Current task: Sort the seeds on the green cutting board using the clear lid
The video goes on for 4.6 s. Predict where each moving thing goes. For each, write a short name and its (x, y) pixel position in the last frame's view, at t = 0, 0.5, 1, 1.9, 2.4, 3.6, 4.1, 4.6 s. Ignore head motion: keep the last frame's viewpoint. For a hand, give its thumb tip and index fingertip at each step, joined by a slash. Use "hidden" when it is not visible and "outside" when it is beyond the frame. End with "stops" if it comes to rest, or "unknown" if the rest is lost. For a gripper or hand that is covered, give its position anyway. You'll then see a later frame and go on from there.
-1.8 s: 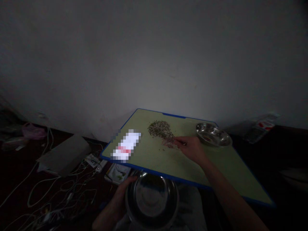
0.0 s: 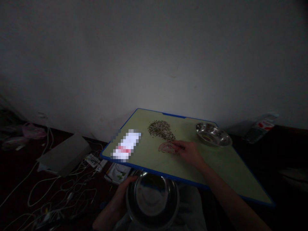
clear pinkish plastic lid: (167, 148) (167, 152) (164, 166) (159, 146) (170, 138) (169, 145) stops
large steel bowl: (152, 200) (153, 201) (153, 201) (152, 200) (153, 200) (158, 202) stops
left hand: (139, 178)/(143, 181) (138, 177)/(143, 180) (139, 177)/(143, 180) (139, 178)/(142, 182) (140, 178)/(144, 183) (144, 181)/(148, 181) stops
right hand: (176, 147)/(170, 144) (174, 151)/(170, 148) (172, 163)/(166, 162) (166, 146)/(162, 144) (177, 137)/(176, 136) (174, 142)/(172, 141) stops

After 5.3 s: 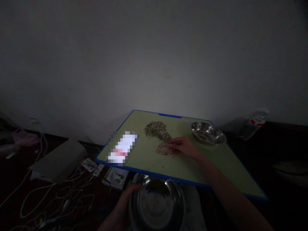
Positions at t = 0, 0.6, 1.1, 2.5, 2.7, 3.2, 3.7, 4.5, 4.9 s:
clear pinkish plastic lid: (165, 148) (165, 148) (179, 152) (176, 149) (174, 150) (172, 151) (170, 171) (164, 167) (164, 164)
right hand: (169, 145)/(167, 145) (170, 145)/(168, 144) (186, 150)/(183, 150) (183, 148)/(180, 147) (180, 148)/(178, 147) (179, 149)/(176, 148) (178, 166)/(173, 165) (171, 160)/(167, 159) (173, 162)/(167, 160)

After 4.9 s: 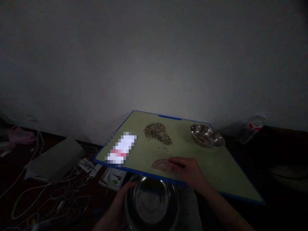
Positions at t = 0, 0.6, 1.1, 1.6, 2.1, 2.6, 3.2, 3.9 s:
clear pinkish plastic lid: (163, 166) (158, 139) (165, 135) (171, 139) (168, 139) (167, 140) stops
left hand: (139, 183)/(144, 188) (138, 183)/(141, 185) (132, 179)/(137, 176) (135, 176)/(139, 174) (135, 182)/(140, 179) (137, 174)/(141, 172) (137, 180)/(141, 177) (137, 182)/(142, 178)
right hand: (172, 164)/(166, 162) (165, 140)/(162, 139) (170, 134)/(168, 133) (177, 137)/(175, 136) (174, 137)/(172, 137) (172, 138)/(170, 138) stops

